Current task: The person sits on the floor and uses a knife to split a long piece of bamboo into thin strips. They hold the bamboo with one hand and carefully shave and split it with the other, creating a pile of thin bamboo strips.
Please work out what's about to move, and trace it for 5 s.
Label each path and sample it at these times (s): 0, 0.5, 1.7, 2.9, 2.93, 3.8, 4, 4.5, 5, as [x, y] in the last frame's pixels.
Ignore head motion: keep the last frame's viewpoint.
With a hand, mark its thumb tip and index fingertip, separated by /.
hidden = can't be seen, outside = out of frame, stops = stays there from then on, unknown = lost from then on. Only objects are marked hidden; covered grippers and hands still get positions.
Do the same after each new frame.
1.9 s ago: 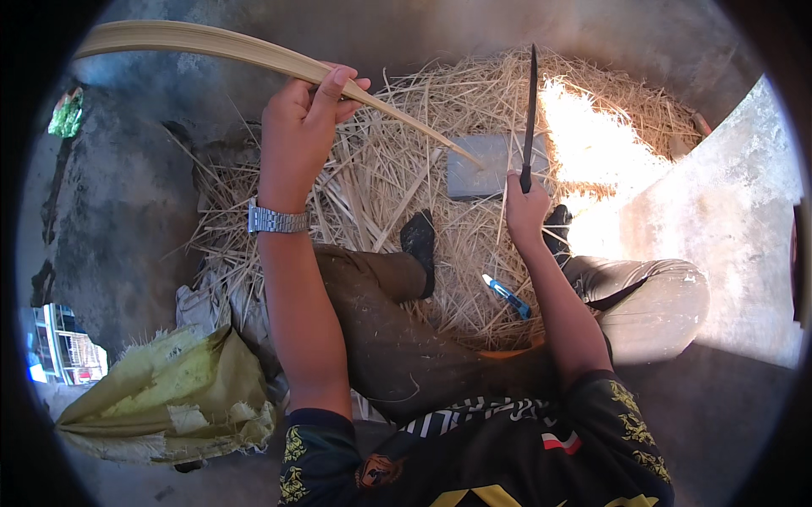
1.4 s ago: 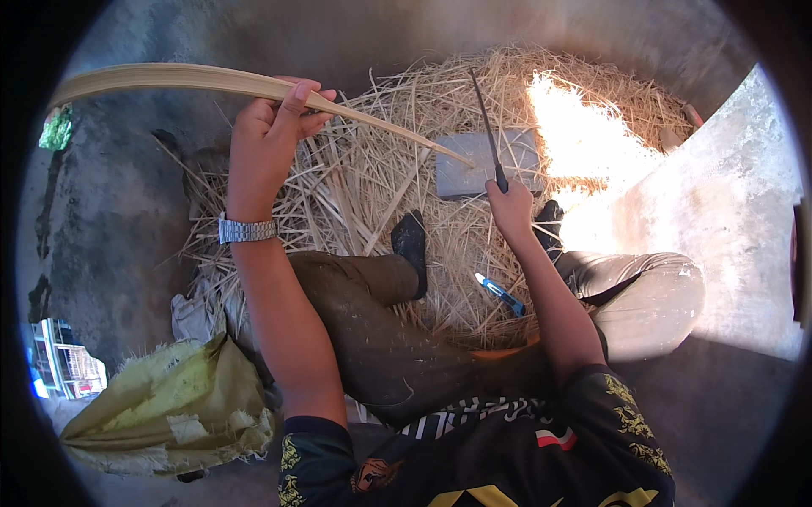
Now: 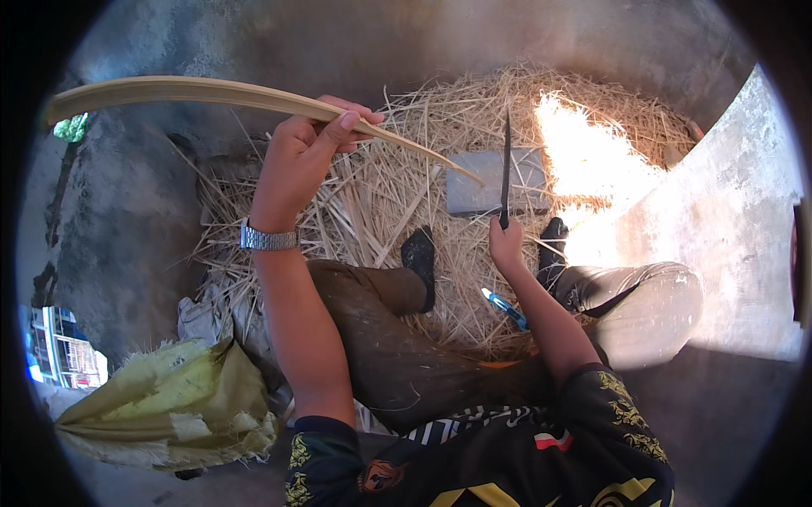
long bamboo strip: [327, 114] [344, 114] [309, 101] [468, 18] [473, 16] [276, 96] [266, 92] [226, 135] [199, 123]
large black knife: [506, 175] [543, 159] [483, 137] [547, 70] [549, 74] [554, 71] [505, 80] [436, 117] [430, 185]
left hand: [356, 107]/[368, 113] [362, 113]/[379, 112] [294, 87]/[326, 91] [470, 145]/[512, 112] [479, 150]/[524, 123] [326, 93]/[341, 83] [298, 98]/[319, 87] [224, 142]/[269, 140] [202, 140]/[261, 118]
right hand: [494, 222]/[497, 235] [501, 202]/[500, 216] [477, 189]/[490, 186] [503, 155]/[504, 160] [507, 156]/[506, 160] [522, 149]/[528, 178] [495, 164]/[494, 188] [451, 194]/[457, 211] [454, 235]/[468, 245]

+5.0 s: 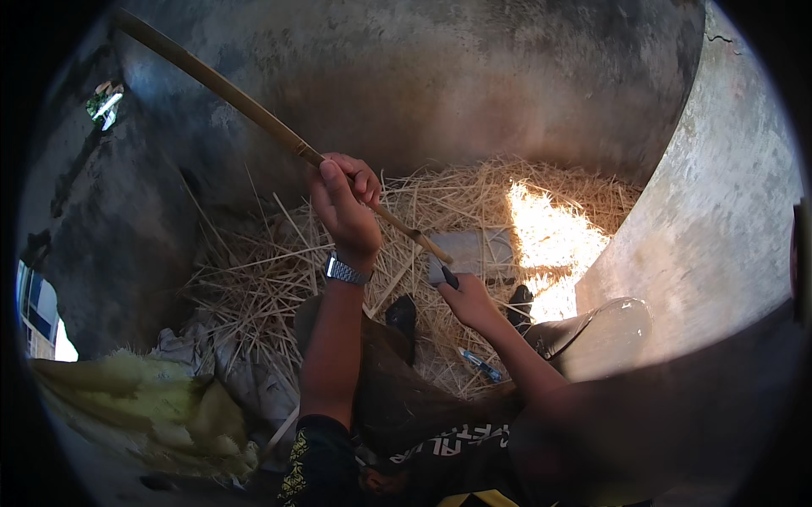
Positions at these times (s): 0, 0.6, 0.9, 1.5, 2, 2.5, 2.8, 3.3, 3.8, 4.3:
long bamboo strip: [308, 153] [377, 135] [402, 168] [413, 164] [370, 170] [346, 172] [333, 173] [329, 189] [318, 192] [315, 204]
large black knife: [425, 247] [436, 218] [445, 242] [437, 224] [455, 274] [467, 298] [458, 283] [466, 289] [410, 233] [392, 244]
left hand: [316, 164]/[345, 165] [312, 57]/[351, 94] [329, 53]/[368, 96] [337, 39]/[371, 97] [263, 89]/[314, 105] [243, 107]/[288, 119] [233, 121]/[283, 129] [215, 148]/[265, 160] [221, 146]/[277, 163] [215, 159]/[275, 173]
right hand: [442, 287]/[452, 297] [445, 269]/[452, 286] [452, 281]/[459, 297] [442, 272]/[449, 288] [451, 308]/[455, 318] [461, 315]/[468, 323] [456, 315]/[457, 324] [460, 313]/[465, 322] [429, 275]/[441, 287] [420, 288]/[433, 299]

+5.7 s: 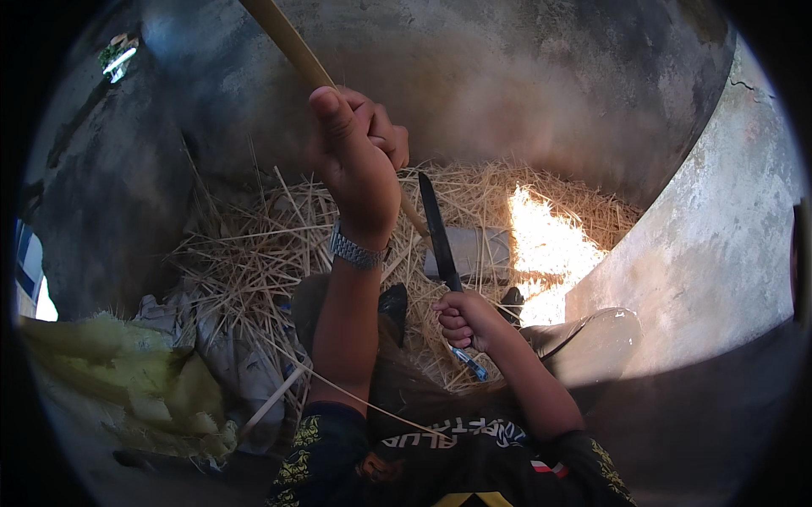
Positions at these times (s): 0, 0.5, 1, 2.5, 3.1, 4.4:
long bamboo strip: [368, 152] [297, 161] [279, 154] [601, 150] [521, 182] [423, 162]
large black knife: [439, 238] [412, 348] [711, 275] [492, 273] [479, 280] [441, 259]
thin bamboo sliver: [355, 398] [301, 394] [655, 215] hidden hidden hidden
left hand: [313, 99]/[367, 128] [242, 113]/[292, 132] [230, 119]/[275, 131] [597, 180]/[571, 133] [503, 262]/[463, 229] [426, 173]/[432, 195]
right hand: [438, 303]/[456, 316] [423, 433]/[429, 431] [613, 274]/[595, 279] [471, 312]/[492, 322] [461, 317]/[482, 327] [448, 297]/[456, 309]

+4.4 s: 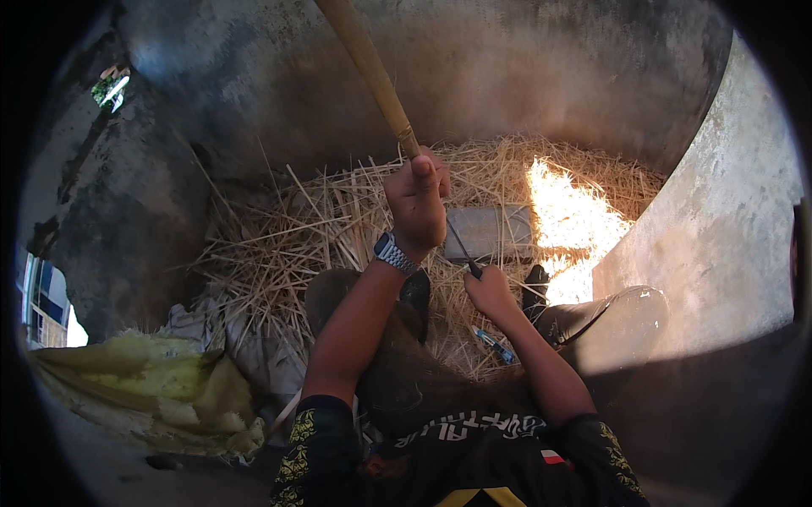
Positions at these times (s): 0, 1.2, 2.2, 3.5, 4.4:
long bamboo strip: [411, 150] [414, 145] [423, 174] [359, 180] [366, 184]
large black knife: [459, 243] [450, 212] [462, 224] [468, 246] [470, 257]
left hand: [412, 162]/[428, 182] [307, 82]/[381, 122] [282, 115]/[356, 142] [223, 147]/[288, 155] [232, 156]/[297, 166]
right hand: [468, 282]/[478, 293] [459, 259]/[470, 275] [458, 272]/[474, 286] [460, 277]/[471, 285] [469, 284]/[473, 294]

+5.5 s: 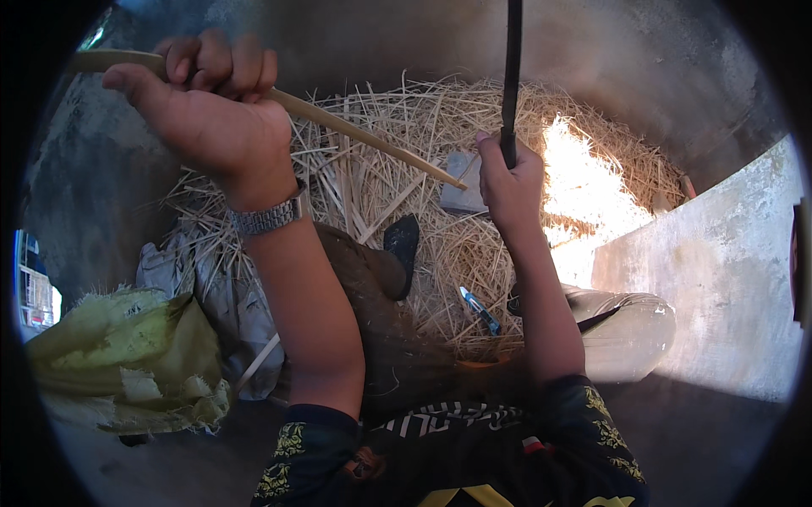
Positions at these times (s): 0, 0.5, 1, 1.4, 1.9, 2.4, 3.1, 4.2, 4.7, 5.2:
long bamboo strip: [285, 101] [290, 67] [319, 62] [277, 74] [288, 63] [279, 88] [264, 94] [297, 72] [275, 82] [259, 89]
large black knife: [511, 79] [504, 201] [478, 214] [491, 154] [498, 215] [479, 215] [475, 204] [483, 221] [494, 93] [480, 214]
left hand: [101, 83]/[192, 67] [138, 37]/[211, 36] [153, 4]/[237, 17] [139, 45]/[208, 41] [142, 29]/[221, 25] [123, 70]/[198, 53] [124, 76]/[186, 75] [140, 34]/[212, 39] [132, 42]/[194, 52] [128, 60]/[196, 60]
right hand: [478, 147]/[484, 171] [493, 222]/[498, 234] [480, 245]/[490, 253] [488, 199]/[491, 215] [493, 241]/[497, 256] [478, 248]/[483, 259] [483, 248]/[491, 256] [498, 233]/[505, 242] [494, 169]/[505, 188] [482, 252]/[486, 261]

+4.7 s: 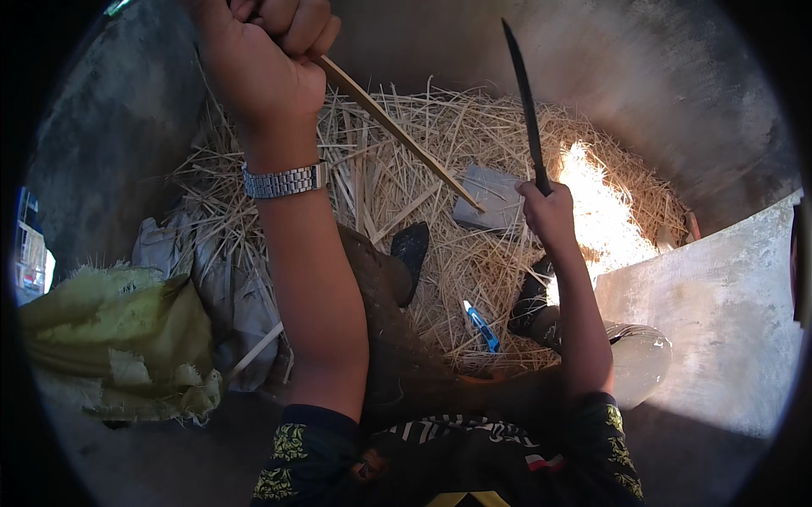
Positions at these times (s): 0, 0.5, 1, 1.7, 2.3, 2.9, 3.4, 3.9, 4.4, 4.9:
long bamboo strip: [330, 68] [313, 72] [316, 73] [305, 74] [303, 87] [317, 87] [300, 95] [322, 94] [323, 97] [330, 90]
large black knife: [529, 114] [493, 230] [613, 137] [501, 224] [505, 246] [502, 224] [510, 245] [533, 166] [547, 165] [557, 169]
left hand: outside/[244, 18] [168, 12]/[245, 27] [168, 9]/[245, 23] [173, 29]/[236, 40] [171, 34]/[221, 48] [195, 15]/[241, 30] [177, 43]/[227, 47] [193, 40]/[251, 43] [190, 40]/[246, 56] [195, 28]/[256, 47]
right hand: [519, 190]/[527, 209] [490, 268]/[493, 277] [543, 185]/[540, 211] [500, 256]/[504, 268] [508, 274]/[518, 282] [503, 251]/[513, 263] [510, 279]/[518, 288] [513, 223]/[514, 240] [515, 222]/[513, 236] [511, 226]/[509, 243]

